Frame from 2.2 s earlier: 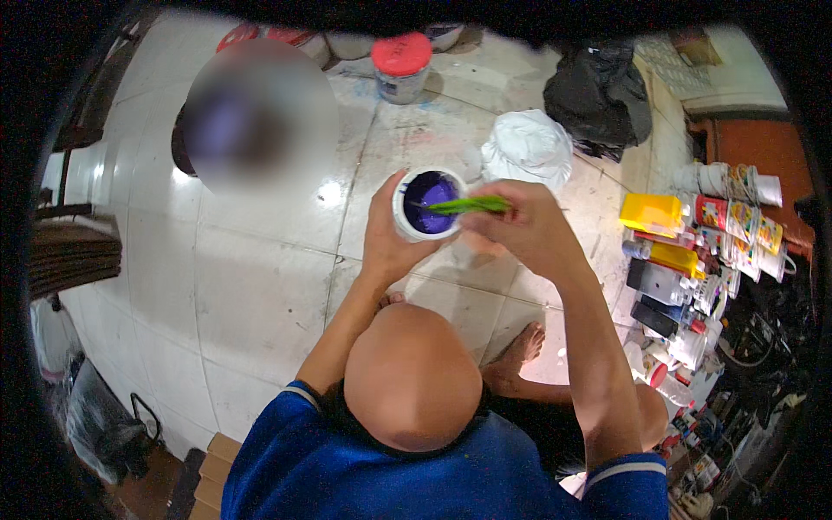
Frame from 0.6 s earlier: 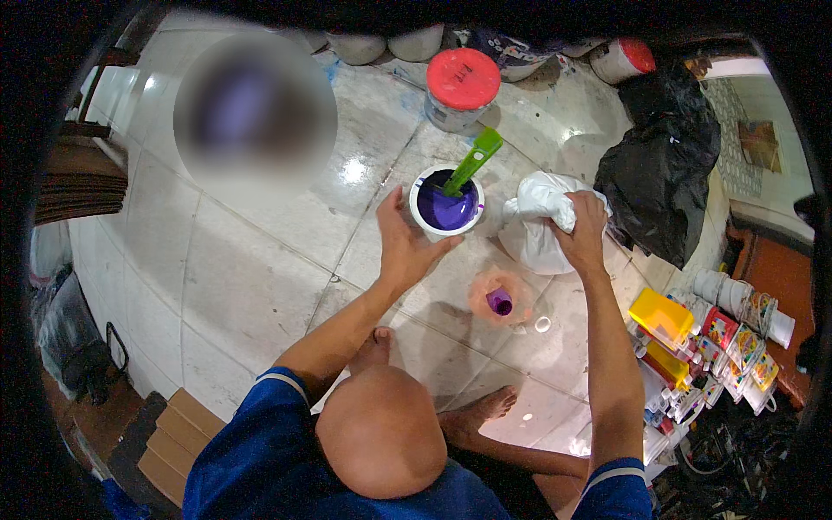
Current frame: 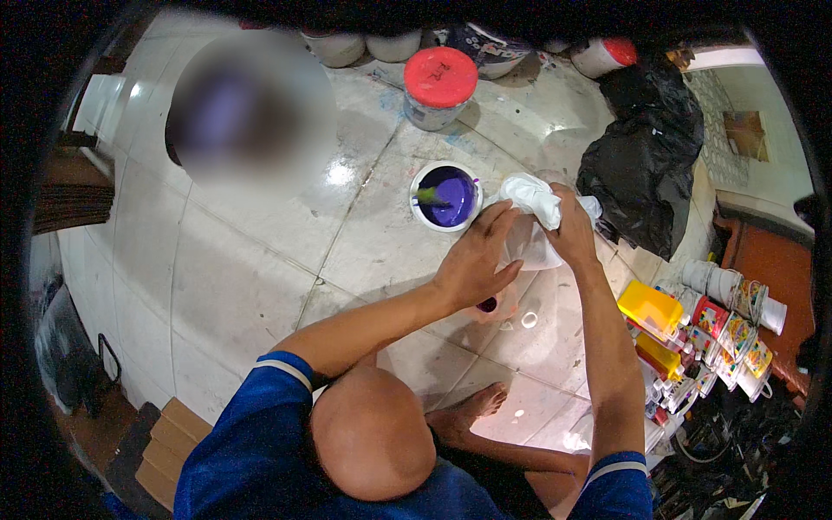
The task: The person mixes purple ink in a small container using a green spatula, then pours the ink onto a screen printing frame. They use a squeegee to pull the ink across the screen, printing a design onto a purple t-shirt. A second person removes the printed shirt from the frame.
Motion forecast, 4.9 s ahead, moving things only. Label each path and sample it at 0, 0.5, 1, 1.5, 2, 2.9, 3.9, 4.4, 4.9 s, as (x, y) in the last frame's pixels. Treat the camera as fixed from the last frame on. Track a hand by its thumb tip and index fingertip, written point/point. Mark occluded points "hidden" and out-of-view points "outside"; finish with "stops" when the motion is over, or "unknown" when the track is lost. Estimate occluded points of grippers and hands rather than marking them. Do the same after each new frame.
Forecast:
white plastic bag of paste: (537, 218) (538, 224) (537, 229) (540, 231) (537, 217) (552, 235) (559, 251) (558, 249) (556, 243)
left hand: (516, 267)/(511, 208) (510, 253)/(502, 195) (442, 286)/(453, 250) (505, 250)/(505, 192) (537, 251)/(498, 174) (541, 226)/(549, 212) (514, 214)/(549, 205) (517, 211)/(547, 208) (521, 211)/(547, 208)
right hand: (541, 219)/(552, 186) (526, 213)/(545, 185) (524, 225)/(542, 175) (524, 252)/(547, 187) (523, 240)/(541, 172) (546, 262)/(542, 179) (554, 269)/(548, 221) (552, 261)/(543, 217) (550, 264)/(549, 218)

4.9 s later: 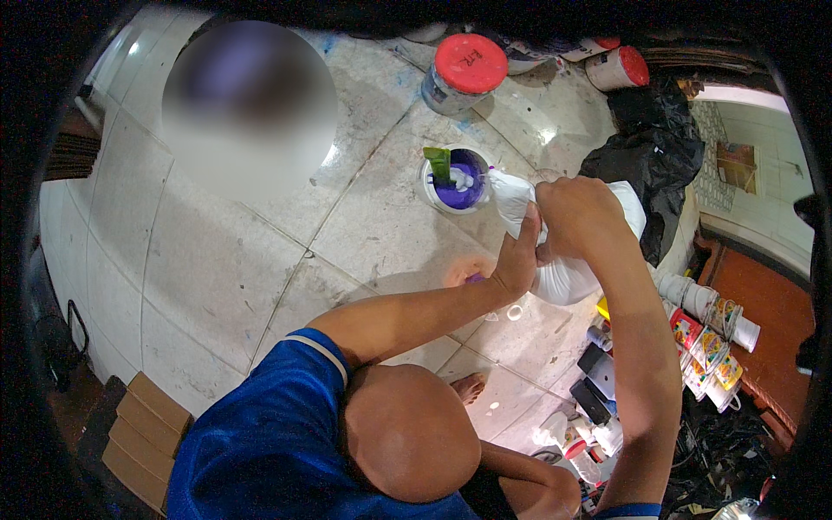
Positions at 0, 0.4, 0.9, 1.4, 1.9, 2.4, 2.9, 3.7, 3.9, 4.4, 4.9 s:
white plastic bag of paste: (562, 238) (559, 234) (559, 204) (572, 218) (580, 235) (561, 237) stops
small purple pigment bottle: (474, 279) (474, 279) (474, 279) (474, 279) (474, 279) (476, 284) (478, 284) (504, 271) (514, 243) (516, 203) (514, 193)
left hand: (527, 204)/(549, 205) (528, 207)/(543, 204) (568, 219)/(559, 198) (544, 228)/(549, 183) (534, 223)/(540, 192) (509, 243)/(517, 211) (427, 291)/(441, 280) (433, 248)/(413, 210) (445, 227)/(405, 148) (441, 222)/(418, 146) (455, 212)/(439, 152)
right hand: (550, 258)/(554, 214) (547, 254)/(553, 207) (551, 234)/(560, 195) (532, 240)/(560, 190) (540, 253)/(575, 237) (461, 297)/(481, 272) (464, 292)/(481, 270) (484, 274)/(504, 249) (495, 245)/(515, 218) (501, 208)/(521, 182) (504, 204)/(521, 176)

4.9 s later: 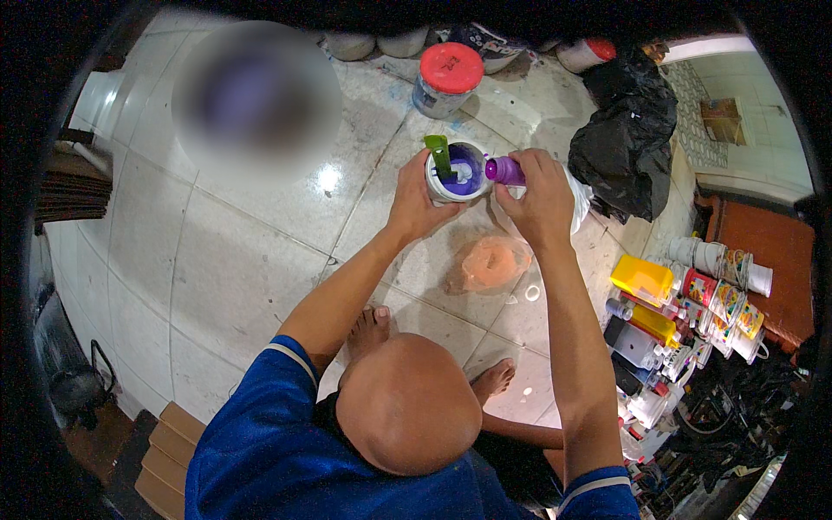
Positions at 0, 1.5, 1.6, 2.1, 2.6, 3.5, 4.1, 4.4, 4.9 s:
small white ink container: (458, 173) (457, 171) (457, 171) (457, 171) (457, 171) (452, 176) (436, 202) stops
green spatula: (441, 157) (438, 156) (438, 156) (438, 156) (438, 156) (469, 172) (461, 200) (453, 208) (446, 206)
small purple pigment bottle: (507, 170) (512, 221) (512, 240) (500, 262) stops
left hand: (460, 204)/(438, 152) (441, 228)/(399, 179) (438, 240)/(410, 199) (472, 272)/(478, 244) (460, 274)/(467, 248) (465, 212)/(443, 148) (440, 237)/(419, 172) stops
right hand: (502, 186)/(513, 159) (504, 236)/(518, 209) (503, 256)/(518, 230) (491, 274)/(505, 255) (512, 289)/(523, 264) (460, 182)/(465, 166) (470, 214)/(477, 206) (458, 215)/(469, 212) (455, 217)/(463, 212)

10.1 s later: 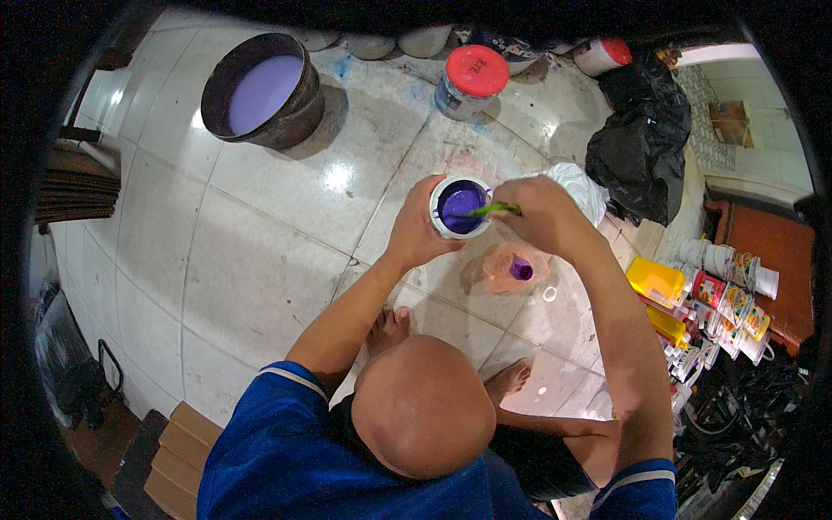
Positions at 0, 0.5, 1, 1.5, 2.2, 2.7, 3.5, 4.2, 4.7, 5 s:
small white ink container: (460, 207) (460, 207) (459, 215) (459, 217) (459, 219) (458, 221) (451, 223) (455, 218) stops
green spatula: (486, 209) (485, 211) (483, 224) (477, 231) (481, 218) (483, 218) (478, 220) (483, 224) (479, 228) (484, 220)
right hand: (489, 217)/(499, 213) (489, 212)/(499, 207) (489, 226)/(499, 222) (488, 234)/(496, 230) (486, 235)/(494, 229) (481, 234)/(492, 228) (483, 235)/(484, 232) (483, 232)/(491, 228) (484, 231)/(492, 228) (489, 224)/(499, 219)

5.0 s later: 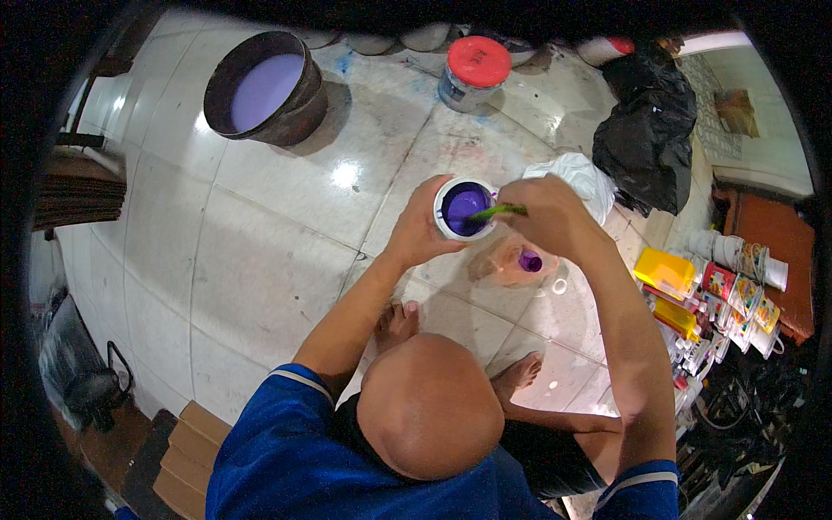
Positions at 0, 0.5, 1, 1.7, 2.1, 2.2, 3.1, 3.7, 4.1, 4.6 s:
small white ink container: (465, 209) (468, 211) (457, 208) (464, 201) (469, 206) (473, 210) (463, 216) (462, 219) (454, 223) (452, 222)
green spatula: (491, 211) (494, 204) (488, 232) (533, 231) (525, 225) (506, 225) (482, 231) (481, 237) (486, 241) (476, 243)
left hand: (467, 245)/(455, 177) (467, 242)/(451, 176) (452, 228)/(443, 171) (465, 228)/(444, 165) (471, 233)/(448, 171) (475, 238)/(452, 171) (469, 247)/(441, 179) (467, 251)/(440, 181) (462, 257)/(434, 186) (458, 262)/(436, 189)
right hand: (496, 215)/(506, 209) (503, 213)/(507, 206) (512, 237)/(505, 242) (587, 248)/(574, 257) (553, 239)/(550, 241) (523, 244)/(524, 237) (499, 242)/(506, 232) (498, 245)/(501, 234) (493, 250)/(500, 241) (489, 248)/(496, 240)

